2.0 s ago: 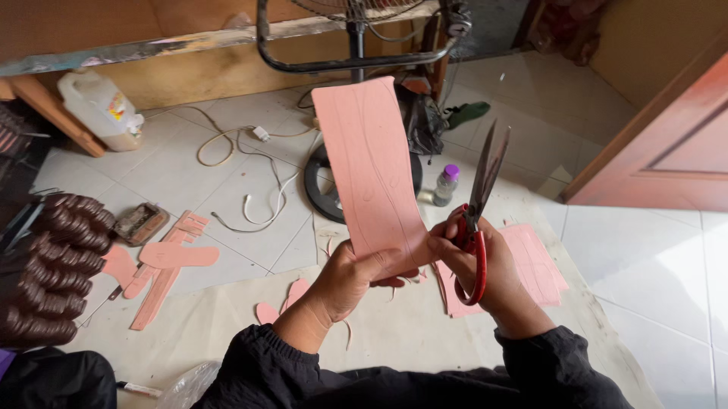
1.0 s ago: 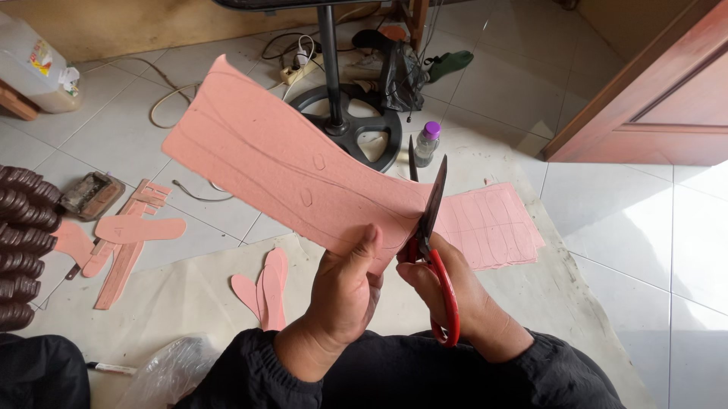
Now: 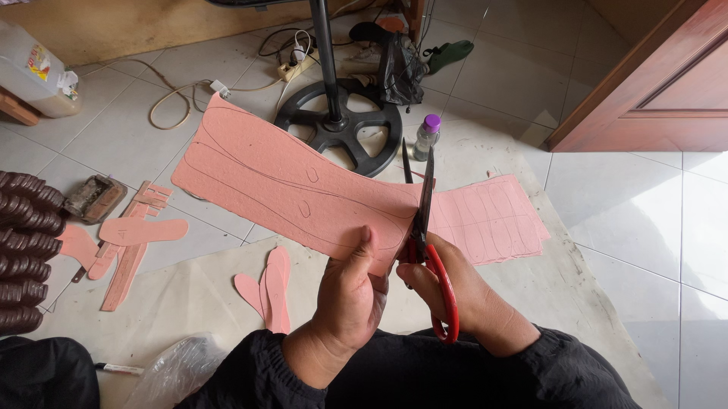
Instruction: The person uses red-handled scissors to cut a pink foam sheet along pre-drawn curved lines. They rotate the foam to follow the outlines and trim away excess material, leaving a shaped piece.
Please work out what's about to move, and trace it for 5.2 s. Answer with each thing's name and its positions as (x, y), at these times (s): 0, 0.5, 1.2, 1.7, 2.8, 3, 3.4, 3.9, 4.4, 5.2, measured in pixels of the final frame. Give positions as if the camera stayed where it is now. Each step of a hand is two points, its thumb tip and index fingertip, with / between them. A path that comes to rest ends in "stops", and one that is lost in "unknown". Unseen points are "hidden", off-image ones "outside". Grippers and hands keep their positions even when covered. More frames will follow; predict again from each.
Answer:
pink foam sheet with traced outlines: (296, 191) (309, 200) (299, 203) (300, 191) (316, 153) (321, 153) (322, 154) (321, 155) (337, 161) (331, 165)
red-handled scissors: (421, 241) (421, 239) (417, 238) (427, 241) (435, 247) (431, 248) (431, 247) (429, 249) (430, 251) (425, 254)
right hand: (403, 268)/(401, 257) (407, 262)/(407, 267) (409, 260)/(406, 275) (420, 266)/(428, 275) (432, 277)/(446, 281) (428, 278)/(436, 279) (425, 274)/(433, 281) (427, 276)/(433, 287) (423, 280)/(433, 284) (421, 274)/(432, 289)

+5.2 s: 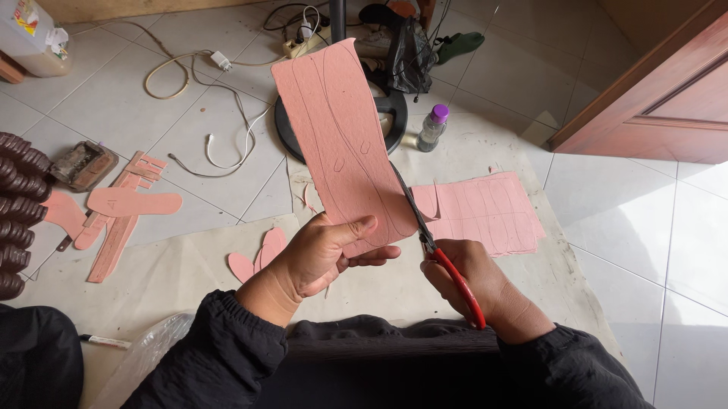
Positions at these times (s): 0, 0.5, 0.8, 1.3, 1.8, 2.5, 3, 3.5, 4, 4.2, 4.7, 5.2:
pink foam sheet with traced outlines: (342, 145) (331, 172) (337, 175) (336, 176) (346, 186) (340, 182) (339, 180) (346, 184) (345, 185) (352, 190) (350, 187) (354, 192)
left hand: (371, 213)/(390, 213) (352, 204)/(361, 189) (362, 207)/(370, 191) (356, 203)/(365, 191) (357, 205)/(365, 189) (356, 202)/(366, 191) (354, 204)/(364, 191) (364, 209)/(373, 193) (361, 207)/(371, 194) (365, 211)/(379, 197) (366, 207)/(378, 196) (369, 212)/(382, 202)
right hand: (423, 263)/(433, 279) (422, 285)/(433, 284) (422, 279)/(425, 283) (419, 278)/(425, 284) (420, 283)/(433, 294) (424, 273)/(431, 290) (418, 276)/(425, 286) (420, 271)/(432, 286) (420, 272)/(428, 286) (412, 274)/(420, 285) (414, 262)/(428, 284) (417, 265)/(434, 286)

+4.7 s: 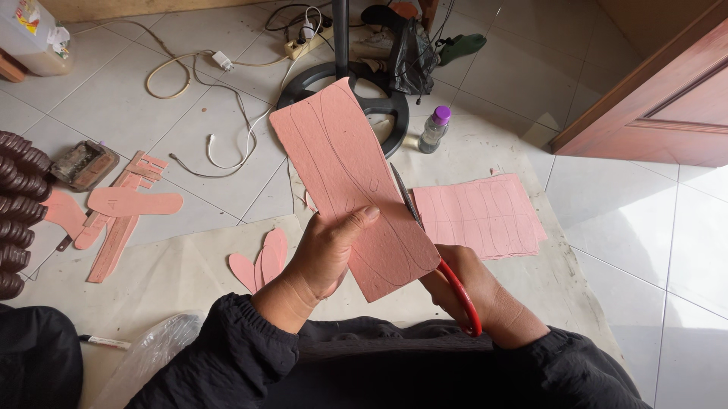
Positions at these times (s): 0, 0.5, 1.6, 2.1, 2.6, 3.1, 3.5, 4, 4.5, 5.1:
pink foam sheet with traced outlines: (353, 189) (356, 194) (351, 195) (372, 211) (371, 214) (369, 214) (371, 214) (365, 213) (362, 212) (370, 226)
red-handled scissors: (435, 250) (434, 249) (431, 252) (439, 249) (438, 250) (437, 247) (429, 228) (422, 224) stops
left hand: (369, 209)/(381, 198) (371, 214)/(384, 204) (346, 201)/(365, 198) (372, 210)/(393, 205) (368, 212)/(390, 214) (364, 211)/(383, 211) (364, 214)/(383, 213) (362, 211)/(383, 214) (358, 212)/(381, 217) (329, 196)/(354, 183)
right hand: (416, 265)/(430, 287) (419, 267)/(436, 289) (427, 276)/(445, 293) (428, 281)/(420, 272) (436, 288)/(434, 287) (424, 281)/(429, 300) (429, 282)/(429, 283) (424, 283)/(430, 285) (427, 274)/(434, 285) (435, 281)/(433, 274)

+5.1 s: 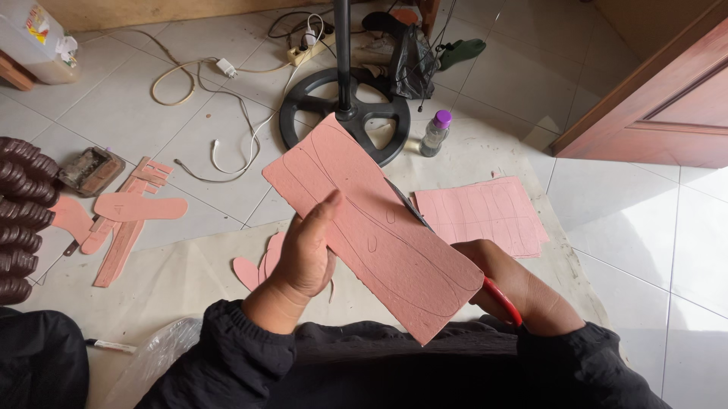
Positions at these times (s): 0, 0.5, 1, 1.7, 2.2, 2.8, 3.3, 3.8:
pink foam sheet with traced outlines: (373, 227) (387, 236) (393, 245) (383, 243) (389, 242) (386, 240) stops
red-handled scissors: (428, 225) (437, 231) (441, 239) (428, 238) (432, 233) (432, 232) (433, 230) (439, 238)
left hand: (333, 198)/(357, 186) (365, 216)/(379, 209) (373, 224)/(387, 221) (363, 221)/(376, 211) stops
right hand: (438, 282)/(436, 275) (439, 294)/(438, 283) (435, 307)/(430, 287) (429, 301)/(434, 294) (445, 297)/(436, 269) (435, 297)/(441, 282) (436, 295)/(432, 285) (436, 304)/(425, 267)

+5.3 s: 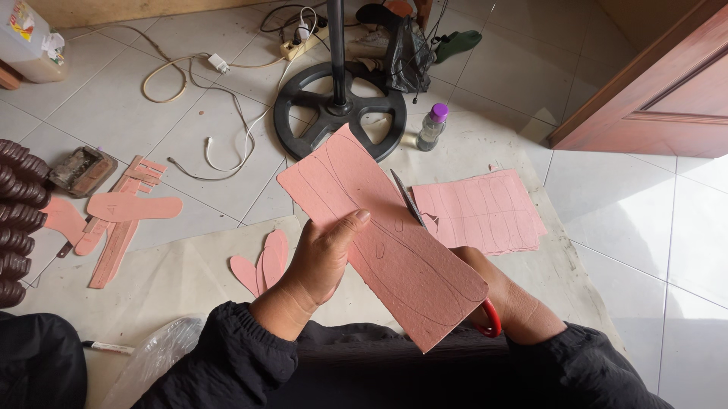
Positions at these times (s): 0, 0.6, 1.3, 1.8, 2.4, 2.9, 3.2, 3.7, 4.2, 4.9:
pink foam sheet with traced outlines: (381, 236) (381, 235) (398, 248) (397, 247) (394, 245) (396, 243) (410, 257) (414, 254) (408, 252) (364, 211)
red-handled scissors: (422, 224) (418, 221) (426, 221) (427, 224) (423, 220) (422, 215) (433, 223) (437, 222) (434, 222) (577, 271)
left hand: (361, 214)/(375, 205) (359, 212)/(376, 208) (374, 223)/(391, 224) (373, 222)/(390, 225) (371, 221)/(391, 225) (374, 220)/(391, 221) (387, 231)/(403, 236) (389, 229)/(404, 235) (386, 225)/(401, 224) (357, 200)/(359, 187)
right hand: (429, 288)/(439, 287) (426, 299)/(436, 291) (427, 286)/(428, 276) (426, 279)/(427, 272) (425, 281)/(429, 266) (423, 279)/(429, 266) (423, 278)/(427, 268) (434, 276)/(438, 266) (428, 272)/(431, 261) (555, 312)/(515, 301)

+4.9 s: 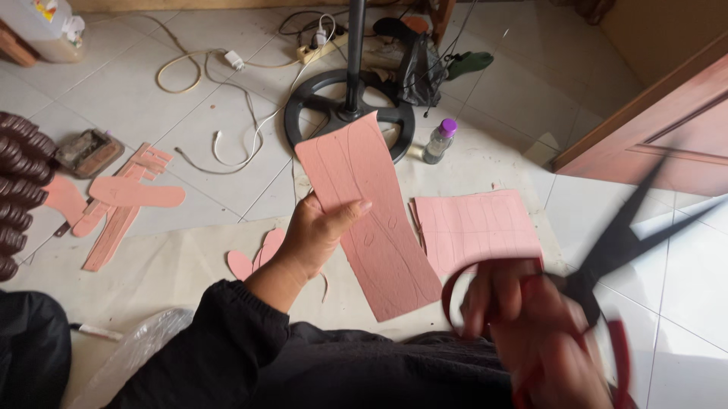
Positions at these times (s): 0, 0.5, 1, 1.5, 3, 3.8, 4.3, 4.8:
pink foam sheet with traced outlines: (369, 216) (370, 213) (372, 231) (387, 277) (399, 279) (398, 279) (398, 278) (403, 291)
red-handled scissors: (580, 290) (502, 251) (465, 233) (441, 245) (442, 249) (441, 248) (441, 246) (451, 243)
left hand: (363, 204)/(366, 192) (359, 196)/(361, 187) (356, 195)/(369, 188) (381, 226)/(393, 222) (387, 228)/(395, 230) (385, 229)/(395, 229) (384, 226)/(394, 228) (397, 238)/(404, 239)
right hand: (557, 328)/(517, 315) outside (441, 256)/(446, 253) (429, 270)/(423, 269) (439, 266)/(439, 282) (442, 266)/(438, 283) (440, 263)/(435, 279) (440, 254)/(438, 273)

